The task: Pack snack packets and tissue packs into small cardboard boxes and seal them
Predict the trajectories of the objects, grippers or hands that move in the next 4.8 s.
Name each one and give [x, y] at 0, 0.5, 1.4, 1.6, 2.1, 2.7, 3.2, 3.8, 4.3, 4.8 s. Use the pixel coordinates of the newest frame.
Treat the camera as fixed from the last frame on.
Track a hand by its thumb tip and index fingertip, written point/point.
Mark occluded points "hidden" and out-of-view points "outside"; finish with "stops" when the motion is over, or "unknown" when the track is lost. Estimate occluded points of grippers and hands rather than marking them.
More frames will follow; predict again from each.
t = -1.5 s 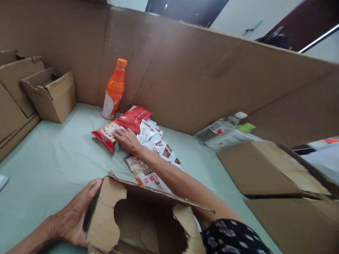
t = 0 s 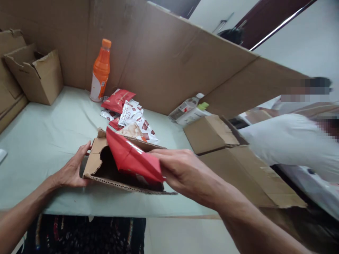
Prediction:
small cardboard box with torn flaps: [124, 166] [126, 165] [144, 168] [137, 167] [136, 169] [141, 172] [145, 179] [137, 178] [139, 178] [141, 182]
red snack packet: [135, 159] [123, 174] [125, 178] [125, 178] [130, 178] [136, 178] [141, 183] [142, 181] [150, 177] [150, 185]
orange and white nut pouch: [132, 132] [132, 132] [132, 132] [131, 134] [126, 132] stops
white pouch with brown squares: [147, 130] [147, 130] [147, 130] [147, 130] [147, 130] [148, 132] [153, 153] [122, 166] stops
white pouch with brown squares: hidden hidden hidden hidden hidden hidden [163, 127] [163, 127] [147, 128] [129, 159]
left hand: [92, 179]/[89, 141] [91, 180]/[92, 143] [115, 184]/[143, 164] [114, 182]/[131, 173] [104, 185]/[131, 178] [108, 191]/[130, 185] [112, 181]/[131, 190] [93, 205]/[125, 183] [99, 203]/[128, 179] [106, 206]/[128, 179]
right hand: [155, 166]/[152, 176] [131, 171]/[133, 179] [150, 135]/[147, 129] [134, 139]/[135, 131] [130, 136]/[134, 140] [148, 138]/[152, 140] [183, 166]/[176, 173] [163, 145]/[151, 142] [151, 136]/[153, 137] [147, 167]/[138, 171]

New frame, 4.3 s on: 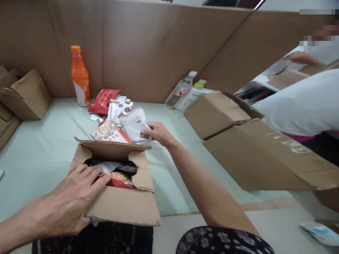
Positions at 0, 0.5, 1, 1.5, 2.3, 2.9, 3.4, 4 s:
small cardboard box with torn flaps: [117, 182] [118, 183] [113, 182] [111, 171] [109, 167] [185, 166] [197, 113] [196, 118]
red snack packet: [119, 181] [108, 190] [108, 190] [108, 190] hidden hidden hidden hidden
white pouch with brown squares: [135, 126] [106, 164] [108, 168] [110, 167] hidden hidden hidden hidden
left hand: [83, 212]/[111, 183] [89, 214]/[111, 183] [71, 206]/[94, 183] [80, 181]/[84, 158] [79, 164]/[88, 160] [96, 167]/[95, 150] [98, 166]/[100, 154] [97, 174]/[98, 158]
right hand: [140, 133]/[143, 133] [127, 168]/[119, 174] [131, 169]/[115, 164] [153, 155]/[141, 151] [130, 196]/[116, 168] [213, 185]/[206, 166] [198, 113]/[202, 108] [118, 155]/[122, 142]

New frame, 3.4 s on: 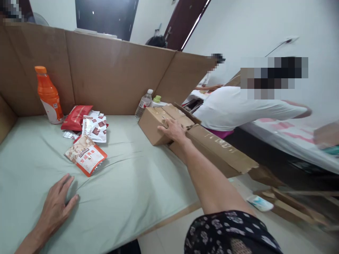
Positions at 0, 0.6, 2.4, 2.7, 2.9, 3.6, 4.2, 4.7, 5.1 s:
small cardboard box with barcode: [5, 120] [5, 120] hidden hidden hidden [39, 180] [39, 180] [36, 186] [41, 184]
orange and white nut pouch: [86, 155] [86, 155] [70, 168] [107, 181] [127, 188] [117, 216] [103, 238] [29, 120] [26, 180]
left hand: [74, 193]/[75, 178] [73, 203]/[73, 183] unknown
right hand: [159, 125]/[162, 120] [96, 175]/[100, 159] [75, 168]/[81, 156] [113, 180]/[116, 162] [137, 185]/[137, 172] [129, 221]/[126, 207] [120, 227]/[101, 230] [35, 147]/[51, 149] [58, 166]/[55, 175]

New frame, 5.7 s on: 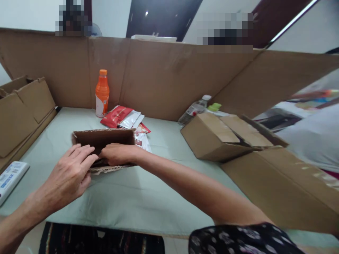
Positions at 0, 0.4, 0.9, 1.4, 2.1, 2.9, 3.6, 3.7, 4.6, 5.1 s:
small cardboard box with barcode: [105, 150] [105, 145] [101, 155] [98, 157] [101, 158] [101, 156] [99, 161] [98, 161] [100, 155] [97, 155]
orange and white nut pouch: [101, 162] [109, 168] [109, 168] [109, 168] [109, 168] [109, 168] [109, 168] [109, 168] hidden hidden
white Super Meal pouch: [143, 143] [143, 143] [142, 151] [147, 109] [99, 165] [99, 165] [99, 165] [99, 165] hidden hidden
white pouch with plain back: [130, 119] [130, 119] [130, 119] [130, 119] [130, 119] [114, 135] [94, 156] [91, 160] hidden hidden
left hand: [86, 167]/[96, 160] [88, 161]/[94, 167] [80, 170]/[88, 175] [80, 176]/[88, 182] [73, 176]/[89, 175] [75, 176]/[89, 177] [80, 176]/[89, 179] [80, 176]/[89, 178] [78, 161]/[78, 150] [82, 157]/[87, 150]
right hand: [107, 160]/[104, 163] [141, 130]/[135, 128] [141, 150]/[138, 143] [143, 126]/[143, 132] [138, 117]/[133, 118] unknown

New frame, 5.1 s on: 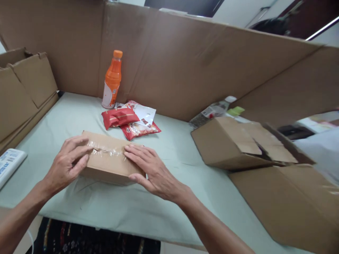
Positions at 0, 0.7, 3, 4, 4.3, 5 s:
small cardboard box with barcode: [109, 159] [175, 175] [315, 206] stops
small plain cardboard box: [13, 102] hidden [160, 190] [146, 175] [155, 175] [152, 174]
red snack packet: [120, 117] [120, 117] [120, 117] [120, 117] [120, 117] [150, 136]
left hand: [85, 154]/[92, 146] [87, 163]/[95, 145] [100, 187]/[112, 193] [86, 181]/[95, 185] [91, 185]/[102, 192] [91, 183]/[100, 190]
right hand: [130, 176]/[120, 154] [161, 202]/[154, 172] unknown

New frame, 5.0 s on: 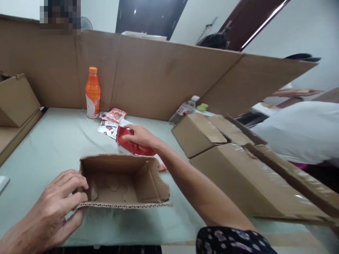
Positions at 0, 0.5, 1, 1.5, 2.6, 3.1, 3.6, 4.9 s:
small plain cardboard box: [123, 182] [124, 183] [127, 187] [127, 183] [129, 185] [126, 185] [129, 182] [122, 177]
red snack packet: [133, 143] [168, 112] [110, 191] [125, 198] [125, 198] [125, 198] [125, 198] hidden
red snack packet with pale front: [160, 165] [160, 165] [160, 165] [160, 165] [256, 111] [115, 168] [113, 177] [119, 176]
left hand: [77, 200]/[86, 205] [79, 202]/[87, 208] [77, 204]/[88, 206] [90, 203]/[103, 205] [93, 212]/[101, 219] [92, 213]/[95, 221] [92, 206]/[108, 199] [89, 191]/[97, 174]
right hand: [126, 138]/[125, 133] [160, 126]/[160, 124] [130, 183]/[124, 194] [161, 143]/[149, 141] [188, 179]/[193, 176] [126, 175]/[133, 178] [131, 186]/[125, 189] [157, 169]/[150, 155]

